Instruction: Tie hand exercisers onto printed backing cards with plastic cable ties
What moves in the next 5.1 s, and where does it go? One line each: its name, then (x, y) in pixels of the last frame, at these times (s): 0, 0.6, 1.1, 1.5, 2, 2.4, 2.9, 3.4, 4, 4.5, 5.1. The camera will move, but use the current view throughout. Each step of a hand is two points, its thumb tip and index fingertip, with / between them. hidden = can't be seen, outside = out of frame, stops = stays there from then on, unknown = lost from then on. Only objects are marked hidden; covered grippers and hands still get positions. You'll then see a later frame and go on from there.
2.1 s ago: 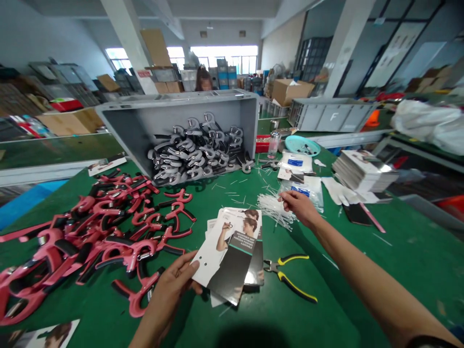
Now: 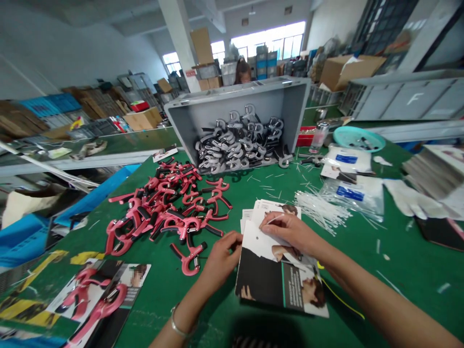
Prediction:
printed backing card: (279, 268) (271, 280) (272, 280) (270, 277) (267, 245) (271, 244) stops
pink and black hand exerciser: (189, 259) (189, 259) (189, 259) (189, 259) (189, 259) (190, 257) (259, 250) (267, 225) (269, 240) (275, 243) (275, 243)
white plastic cable tie: (274, 220) (264, 222) (261, 252) (258, 260) (267, 267) hidden hidden hidden hidden hidden hidden
left hand: (248, 248)/(249, 250) (245, 248)/(245, 243) (239, 246)/(241, 240) (247, 245)/(242, 232) (245, 254)/(241, 254) (180, 265)/(190, 257) (256, 264)/(256, 257) (257, 227)/(261, 217) (269, 224)/(275, 223) (273, 230)/(275, 231) (272, 231)/(275, 231)
right hand: (264, 228)/(263, 231) (256, 232)/(256, 234) (256, 256)/(254, 245) (254, 247)/(253, 250) (275, 235)/(270, 234) (272, 228)/(268, 231) (263, 290)/(262, 275) (281, 231)/(270, 242) (273, 248)/(269, 247) (277, 235)/(275, 241) (274, 241)/(274, 248)

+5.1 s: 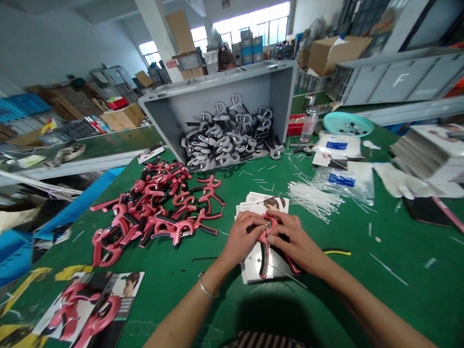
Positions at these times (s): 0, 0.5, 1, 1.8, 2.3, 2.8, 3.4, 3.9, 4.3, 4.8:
printed backing card: (267, 243) (267, 243) (267, 243) (267, 243) (267, 243) (263, 241) (245, 239) (245, 249) (260, 242) (261, 240)
pink and black hand exerciser: (270, 239) (267, 239) (266, 239) (266, 240) (265, 239) (267, 229) (250, 228) (240, 242) (260, 235) (260, 234)
left hand: (266, 226)/(269, 226) (265, 227)/(269, 227) (266, 228)/(269, 228) (264, 225)/(269, 225) (263, 224)/(265, 226) (275, 241)/(278, 246) (258, 247)/(263, 249) (244, 259)/(230, 237) (253, 249)/(256, 240) (250, 252)/(250, 254)
right hand: (268, 237)/(269, 244) (267, 237)/(267, 242) (266, 231)/(266, 238) (266, 234)/(267, 242) (265, 229)/(266, 235) (270, 228)/(262, 216) (265, 231)/(261, 213) (261, 262)/(251, 249) (272, 254)/(274, 260) (271, 255)/(266, 257)

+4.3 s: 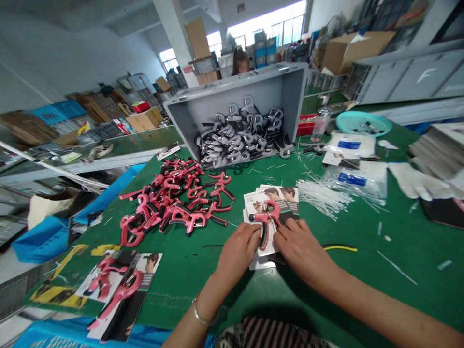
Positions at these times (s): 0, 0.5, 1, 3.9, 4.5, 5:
pink and black hand exerciser: (266, 218) (267, 218) (268, 216) (272, 214) (255, 220) (270, 212)
yellow-handled cutting pliers: (334, 255) (334, 255) (334, 255) hidden (352, 247) (327, 266)
left hand: (260, 234)/(263, 227) (257, 238)/(257, 240) (267, 240)/(270, 239) (262, 236)/(258, 226) (246, 224)/(243, 222) (263, 219)/(258, 209)
right hand: (277, 240)/(279, 246) (276, 240)/(271, 242) (274, 238)/(274, 239) (304, 257)/(300, 233) (350, 235)/(331, 241) (328, 276)/(302, 255)

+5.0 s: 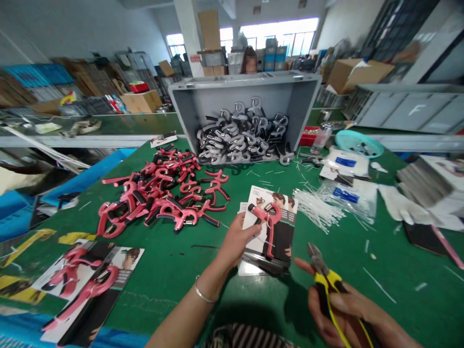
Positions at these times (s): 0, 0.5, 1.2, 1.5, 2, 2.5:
printed backing card: (268, 226) (265, 228) (270, 242) (279, 214) (253, 199) (248, 190)
pink and black hand exerciser: (269, 220) (265, 222) (269, 232) (281, 220) (253, 196) (257, 194)
yellow-handled cutting pliers: (328, 285) (294, 232) (307, 248) (311, 247) (296, 249) (278, 252)
left hand: (262, 227)/(256, 215) (259, 227)/(254, 215) (260, 235)/(260, 217) (276, 231)/(264, 206) (246, 206)/(239, 201) (252, 217)/(237, 207)
right hand: (325, 295)/(297, 268) (296, 234)/(279, 207) (314, 253)/(295, 228) (305, 251)/(300, 250) (290, 259)/(280, 252) (272, 258)/(266, 259)

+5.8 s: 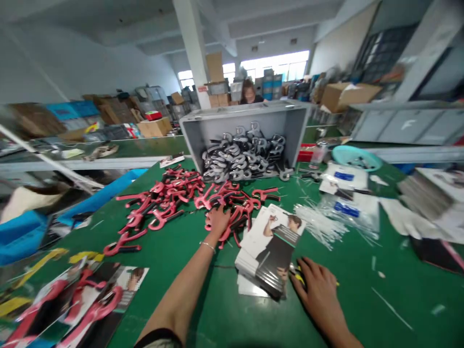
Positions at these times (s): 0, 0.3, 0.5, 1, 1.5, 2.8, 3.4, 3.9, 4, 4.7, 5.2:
printed backing card: (274, 244) (274, 244) (274, 244) (274, 244) (274, 244) (263, 241) (261, 239) (259, 241) (255, 238) (240, 248) (240, 248)
white plastic cable tie: hidden hidden hidden hidden (337, 231) (302, 249) (275, 272) (275, 272) (282, 266) (249, 230) (246, 235)
right hand: (297, 276)/(300, 261) (308, 264)/(307, 254) (325, 235)/(322, 235) (323, 230)/(324, 235) (332, 227)/(337, 230) (305, 259)/(305, 266) (273, 277)/(270, 278) (271, 272)/(273, 276) (276, 265)/(277, 269) (246, 232)/(246, 233) (244, 235)/(245, 237)

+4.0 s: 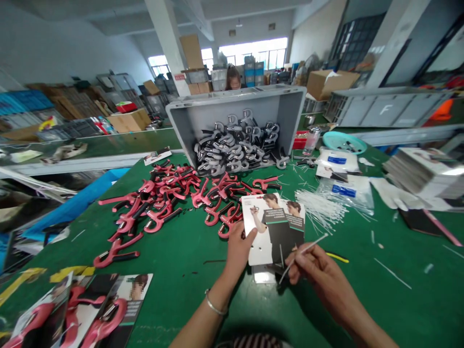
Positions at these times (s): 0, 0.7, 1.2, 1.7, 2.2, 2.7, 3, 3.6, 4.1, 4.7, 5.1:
printed backing card: (266, 229) (252, 241) (252, 241) (255, 237) (250, 231) (254, 233) (255, 234) (264, 240) (256, 230) (270, 243) (266, 244)
white plastic cable tie: (303, 253) (260, 221) (257, 227) (260, 228) hidden hidden hidden hidden hidden hidden hidden
white plastic cable tie: hidden hidden hidden hidden hidden hidden hidden hidden (322, 211) (287, 199) (269, 216)
left hand: (255, 229)/(254, 222) (237, 240)/(241, 237) (241, 259)/(242, 251) (245, 241)/(249, 244) (245, 235)/(242, 227) (236, 226)/(240, 220) (245, 233)/(240, 221) (241, 225)/(241, 225) (231, 227)/(231, 225) (243, 223)/(246, 226) (246, 223)/(250, 224)
right hand: (298, 253)/(298, 257) (258, 225)/(257, 225) (255, 228)/(256, 229) (261, 226)/(262, 227) (262, 230)/(254, 233) (257, 231)/(255, 233) (261, 236)/(254, 237) (313, 217)/(314, 221) (323, 214)/(321, 216) (287, 202)/(288, 204) (262, 217)/(258, 218)

